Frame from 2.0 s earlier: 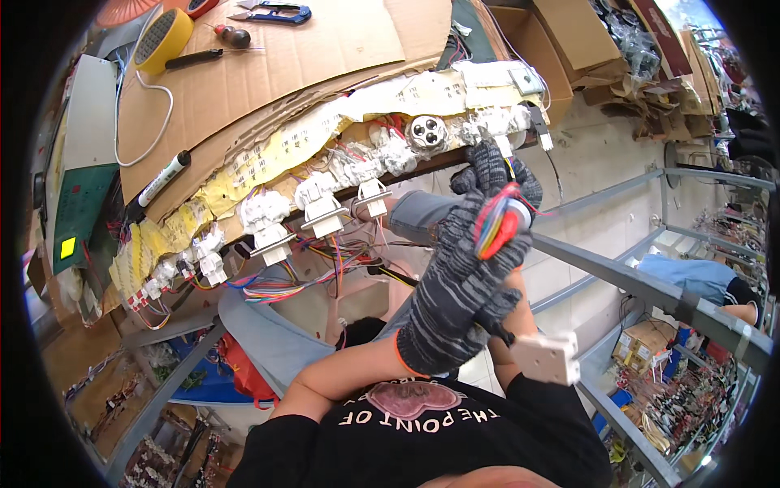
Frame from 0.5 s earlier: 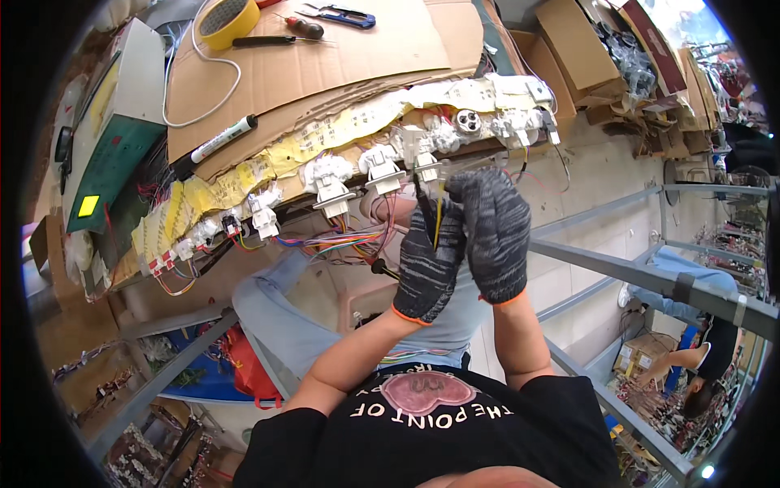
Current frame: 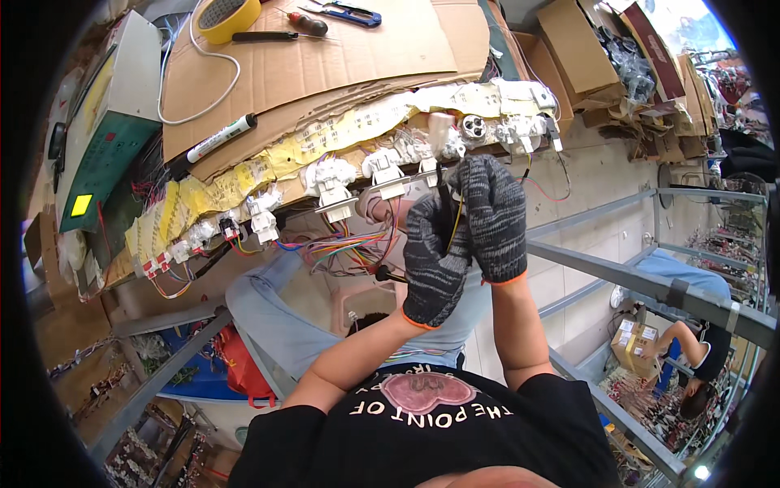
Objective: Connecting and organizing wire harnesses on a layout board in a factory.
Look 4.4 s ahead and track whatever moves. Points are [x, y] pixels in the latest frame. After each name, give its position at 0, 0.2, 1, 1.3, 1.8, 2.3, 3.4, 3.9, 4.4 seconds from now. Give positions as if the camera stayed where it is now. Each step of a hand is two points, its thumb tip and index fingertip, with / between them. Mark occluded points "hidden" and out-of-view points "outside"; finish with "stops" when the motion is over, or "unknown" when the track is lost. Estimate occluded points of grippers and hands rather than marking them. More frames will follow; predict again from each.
multicolored wire harness with white connectors: [375, 259] [374, 257] [370, 253] [386, 241] [355, 257] [354, 249] [330, 248] [317, 275] [325, 263]
left hand: [463, 230]/[448, 200] [454, 234]/[441, 205] [488, 247]/[488, 206] [465, 279]/[464, 245] [210, 248]/[215, 233] [263, 244]/[258, 238] [252, 266]/[240, 256] [210, 264]/[206, 254] [224, 240]/[228, 224]
right hand: [471, 177]/[461, 178] [473, 182]/[465, 177] [497, 150]/[498, 113] [514, 150]/[495, 115] [529, 128]/[517, 89] [528, 129]/[515, 86] [516, 141]/[517, 92] [491, 186]/[489, 167] [376, 268]/[378, 265]

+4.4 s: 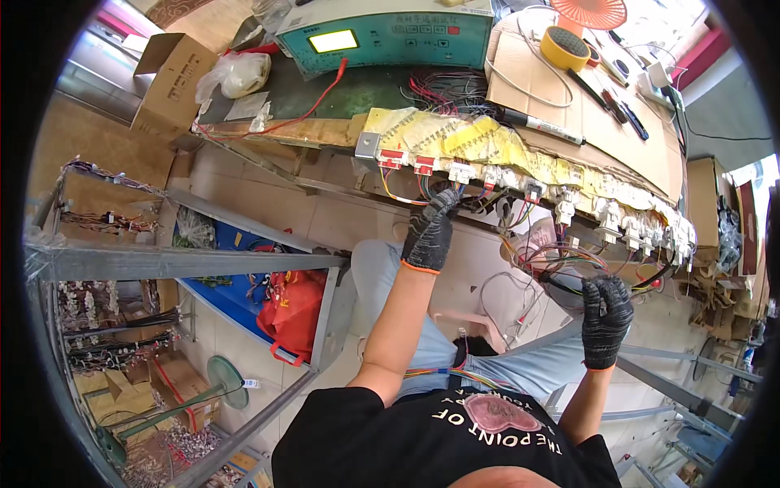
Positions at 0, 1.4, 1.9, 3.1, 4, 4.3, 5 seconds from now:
multicolored wire harness with white connectors: [548, 266] [544, 266] [544, 267] [547, 269] [571, 270] [551, 256] [546, 267]
left hand: [442, 195]/[450, 186] [460, 190]/[464, 173] [462, 191]/[465, 170] [454, 192]/[454, 169] [424, 224]/[420, 201] [419, 232]/[423, 212] [437, 209]/[439, 195]
right hand: [590, 287]/[593, 285] [592, 293]/[594, 292] [594, 290]/[596, 289] [593, 295]/[599, 293] [657, 258]/[666, 254] [660, 256]/[667, 246] [662, 250]/[667, 247]

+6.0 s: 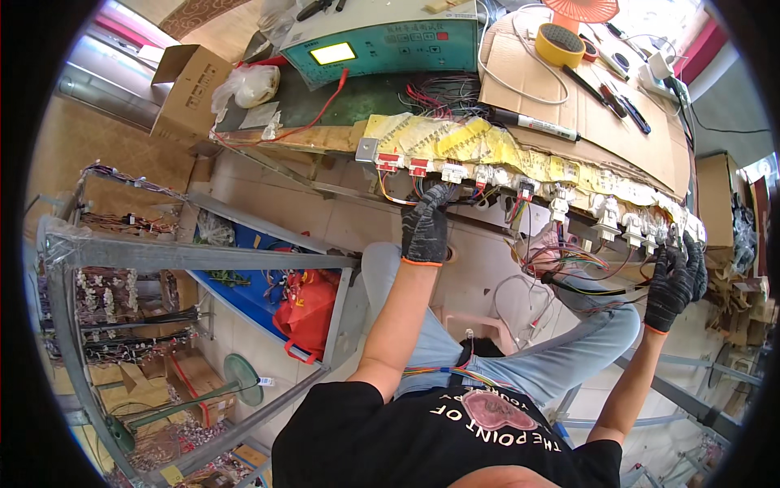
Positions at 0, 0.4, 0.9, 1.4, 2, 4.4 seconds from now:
multicolored wire harness with white connectors: [548, 266] [550, 269] [556, 268] [556, 274] [544, 268] [498, 333]
black and white marker pen: [544, 127] [544, 127] [544, 127] [587, 231] [579, 207] [585, 183]
left hand: [439, 189]/[433, 167] [440, 192]/[437, 171] [454, 224]/[441, 203] [530, 226]/[534, 214] [509, 224]/[514, 197] [410, 396]/[419, 386]
right hand: [669, 251]/[676, 247] [668, 251]/[674, 251] [670, 253]/[675, 249] [571, 234]/[584, 217] [558, 188]/[569, 201] [565, 251]/[546, 248]

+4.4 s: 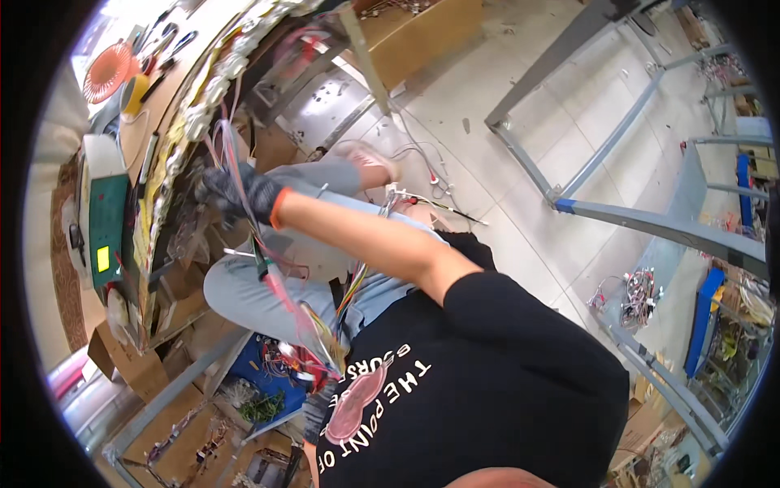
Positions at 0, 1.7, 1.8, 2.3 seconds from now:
rainbow wire bundle: [355, 287] [349, 295] [349, 301] [262, 252]
left hand: [342, 352]/[335, 340] [346, 328]/[337, 312] [344, 330]/[332, 315] [228, 293]/[209, 276]
right hand: [216, 170]/[209, 189] [336, 276]/[310, 256] [339, 289]/[315, 268] [312, 297]/[297, 268]

